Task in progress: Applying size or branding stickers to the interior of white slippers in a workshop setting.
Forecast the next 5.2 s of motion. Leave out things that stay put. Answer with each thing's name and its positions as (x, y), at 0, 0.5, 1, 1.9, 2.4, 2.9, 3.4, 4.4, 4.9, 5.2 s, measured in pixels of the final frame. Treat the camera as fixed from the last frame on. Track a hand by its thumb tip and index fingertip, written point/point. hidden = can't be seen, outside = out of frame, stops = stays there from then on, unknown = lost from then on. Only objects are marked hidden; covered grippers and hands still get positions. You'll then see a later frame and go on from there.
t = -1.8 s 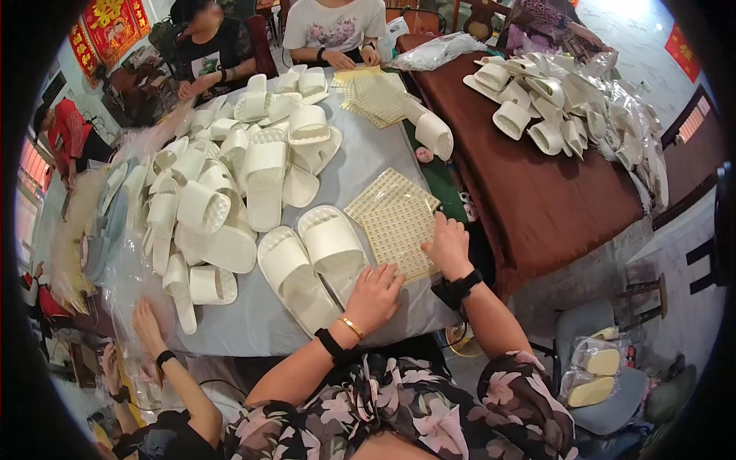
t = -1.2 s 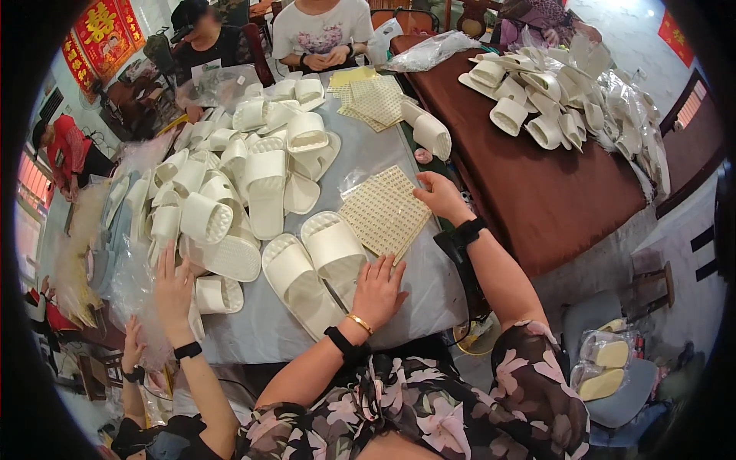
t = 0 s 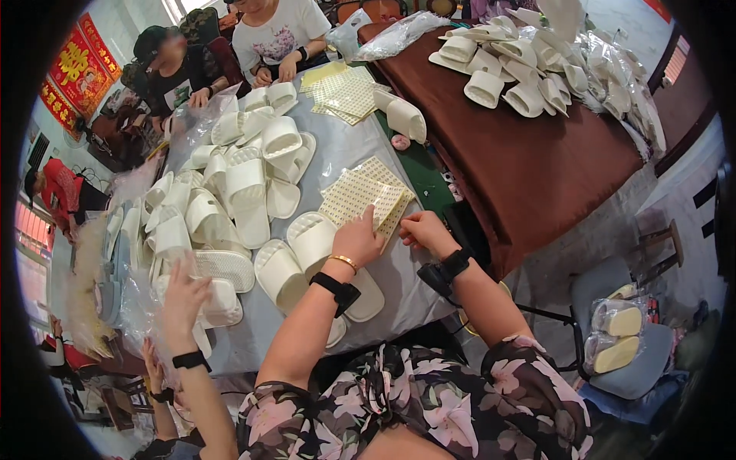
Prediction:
left hand: (376, 233)/(367, 206) (367, 224)/(360, 211) (358, 217)/(359, 206) (384, 235)/(377, 220) (388, 253)/(379, 231) (380, 252)/(363, 227) (377, 264)/(360, 241) (378, 262)/(363, 242) (330, 144)/(335, 151) (343, 130)/(346, 138)
right hand: (401, 223)/(398, 227) (392, 212)/(387, 204) (399, 207)/(410, 193) (405, 198)/(405, 201) (414, 197)/(414, 195) (369, 142)/(374, 142) (359, 127)/(361, 126) (359, 107)/(360, 107) (351, 124)/(354, 124) (350, 132)/(352, 132)

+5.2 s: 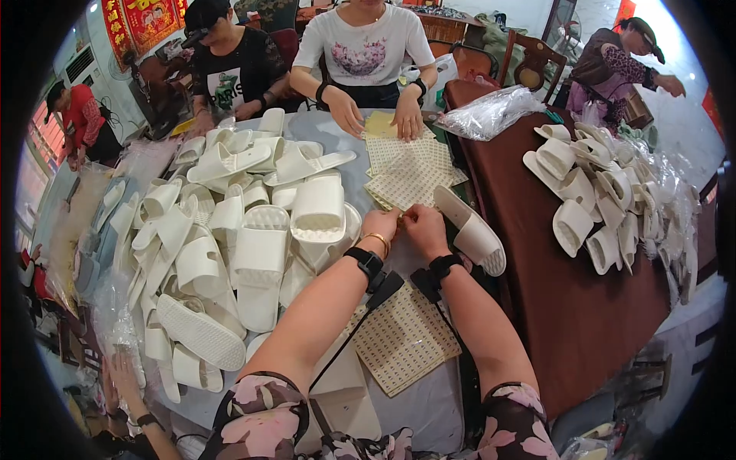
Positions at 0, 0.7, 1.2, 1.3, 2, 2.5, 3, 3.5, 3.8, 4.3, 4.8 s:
stack of sticker sheets: (405, 338) (405, 338) (405, 338) (405, 338) (405, 338) (405, 338) (405, 338) (407, 340) (410, 341) (409, 333) (440, 350)
sticker sheet: (397, 193) (391, 201) (388, 204) (389, 203) (382, 193) (362, 207) (409, 284) (404, 315) (411, 323) hidden hidden
left hand: (397, 209)/(397, 218) (391, 217)/(392, 225) (391, 224)/(392, 229) (391, 225)/(393, 228) (406, 242)/(400, 215) (408, 247)/(404, 226) (359, 288)/(369, 274) (388, 297)/(369, 281) (393, 308)/(376, 283) (394, 306)/(382, 275) (404, 309)/(370, 239)
right hand: (406, 216)/(407, 216) (410, 215)/(407, 209) (408, 218)/(405, 211) (411, 215)/(409, 208) (394, 214)/(396, 214) (377, 223)/(379, 223) (433, 316)/(424, 301) (428, 361)/(442, 345) (439, 361)/(437, 355) (422, 335)/(424, 322) (457, 348)/(460, 334)

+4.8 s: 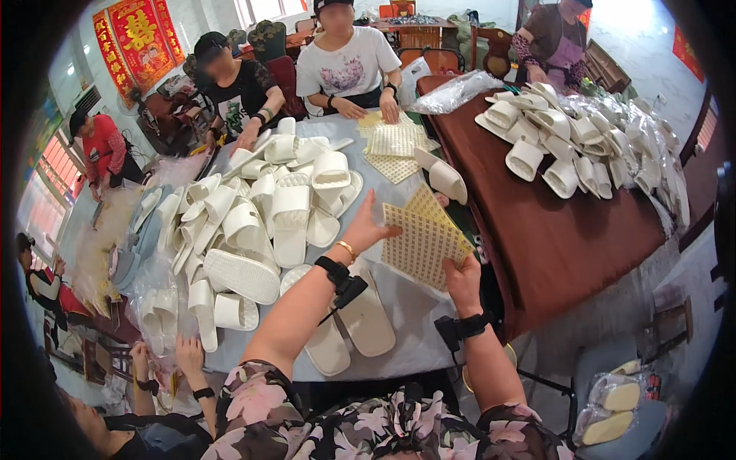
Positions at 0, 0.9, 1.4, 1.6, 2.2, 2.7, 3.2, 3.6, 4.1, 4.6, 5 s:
stack of sticker sheets: (423, 242) (426, 271) (420, 285) (414, 307) (412, 291) stops
sticker sheet with bare yellow strip: hidden hidden hidden hidden (338, 190) (338, 190) (338, 190) (338, 190) (360, 213) (368, 279) (376, 276)
left hand: (399, 231)/(368, 187) (396, 271)/(387, 245) (409, 311)/(414, 304) (423, 366)/(423, 353) (420, 337)/(420, 308) (419, 325)/(427, 305) (426, 318)/(434, 300) (429, 318)/(434, 299) (411, 330)/(415, 310) (369, 268)/(363, 261) (374, 279)/(370, 264)
right hand: (446, 259)/(445, 247) (446, 276)/(447, 266) (454, 242)/(451, 228) (425, 266)/(418, 258) (474, 267)/(480, 252) (478, 303)/(490, 284) (484, 295)/(487, 286) (466, 278)/(473, 265) (395, 237)/(396, 215) (399, 279)/(395, 273) (387, 307)/(385, 299)

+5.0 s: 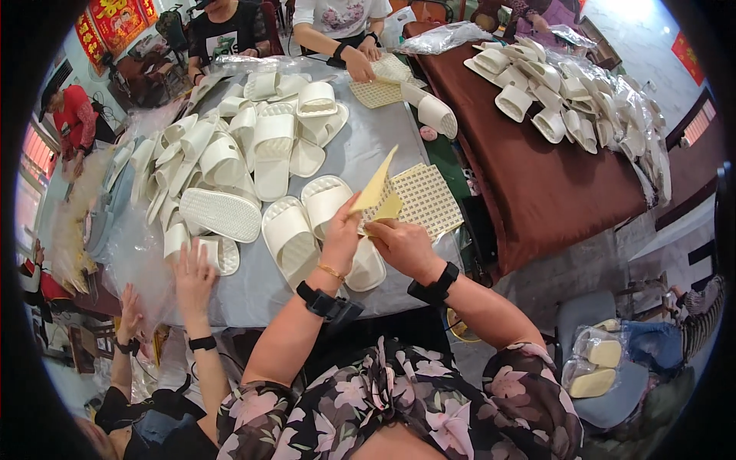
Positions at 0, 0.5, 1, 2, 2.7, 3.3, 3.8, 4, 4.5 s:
sticker sheet with bare yellow strip: (376, 186) (325, 189) (335, 194) (383, 183) (374, 179) stops
left hand: (363, 206)/(357, 193) (301, 193)/(307, 190) (311, 196)/(316, 196) (377, 176)/(368, 157) (400, 244)/(396, 222) (402, 238)/(394, 218) (404, 239)/(399, 219) (406, 238)/(401, 218) (408, 228)/(406, 204)
right hand: (376, 237)/(375, 228) (395, 242)/(394, 211) (415, 225)/(411, 205) (397, 250)/(401, 230) (412, 215)/(409, 204) (409, 216)/(402, 194) (413, 214)/(399, 191) (411, 215)/(398, 193) (414, 215)/(408, 192)

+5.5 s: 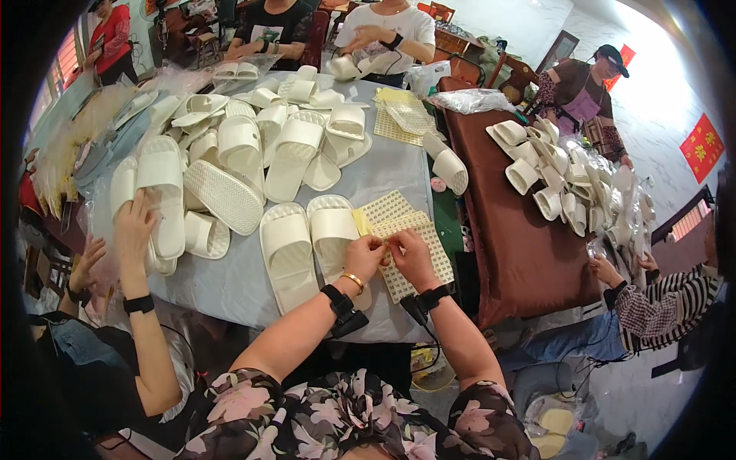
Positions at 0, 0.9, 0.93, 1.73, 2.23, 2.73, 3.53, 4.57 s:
left hand: (384, 245)/(383, 245) (383, 248)/(386, 250) (383, 248)/(385, 250) (385, 250)/(387, 250) (383, 247)/(385, 248) (385, 253)/(386, 253) (375, 257)/(376, 239) (317, 308)/(315, 295)
right hand: (392, 244)/(391, 240) (391, 247)/(392, 245) (391, 247)/(392, 246) (393, 248)/(392, 246) (391, 249)/(393, 244) (393, 251)/(393, 249) (416, 251)/(413, 250) (358, 266)/(358, 265)

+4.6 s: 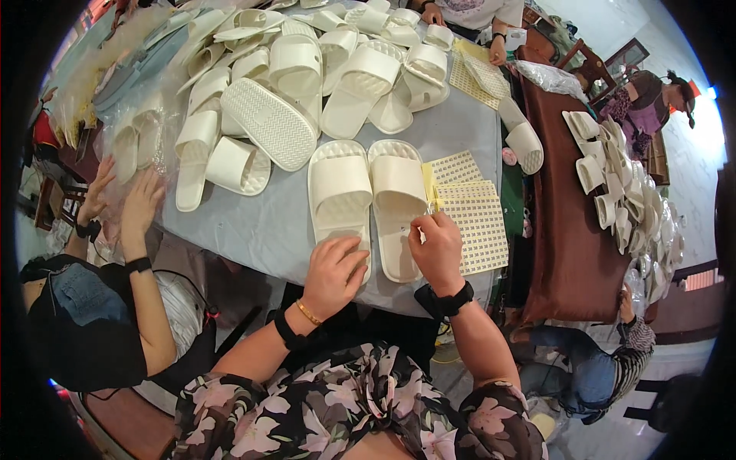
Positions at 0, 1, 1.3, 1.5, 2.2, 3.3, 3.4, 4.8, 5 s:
right hand: (416, 228)/(418, 228) (412, 235)/(412, 235) (412, 231)/(413, 230) (412, 233)/(412, 232) (414, 239)/(413, 241) (426, 259)/(421, 251) (425, 258)/(421, 253) (541, 252)/(539, 245) (576, 246)/(575, 239)

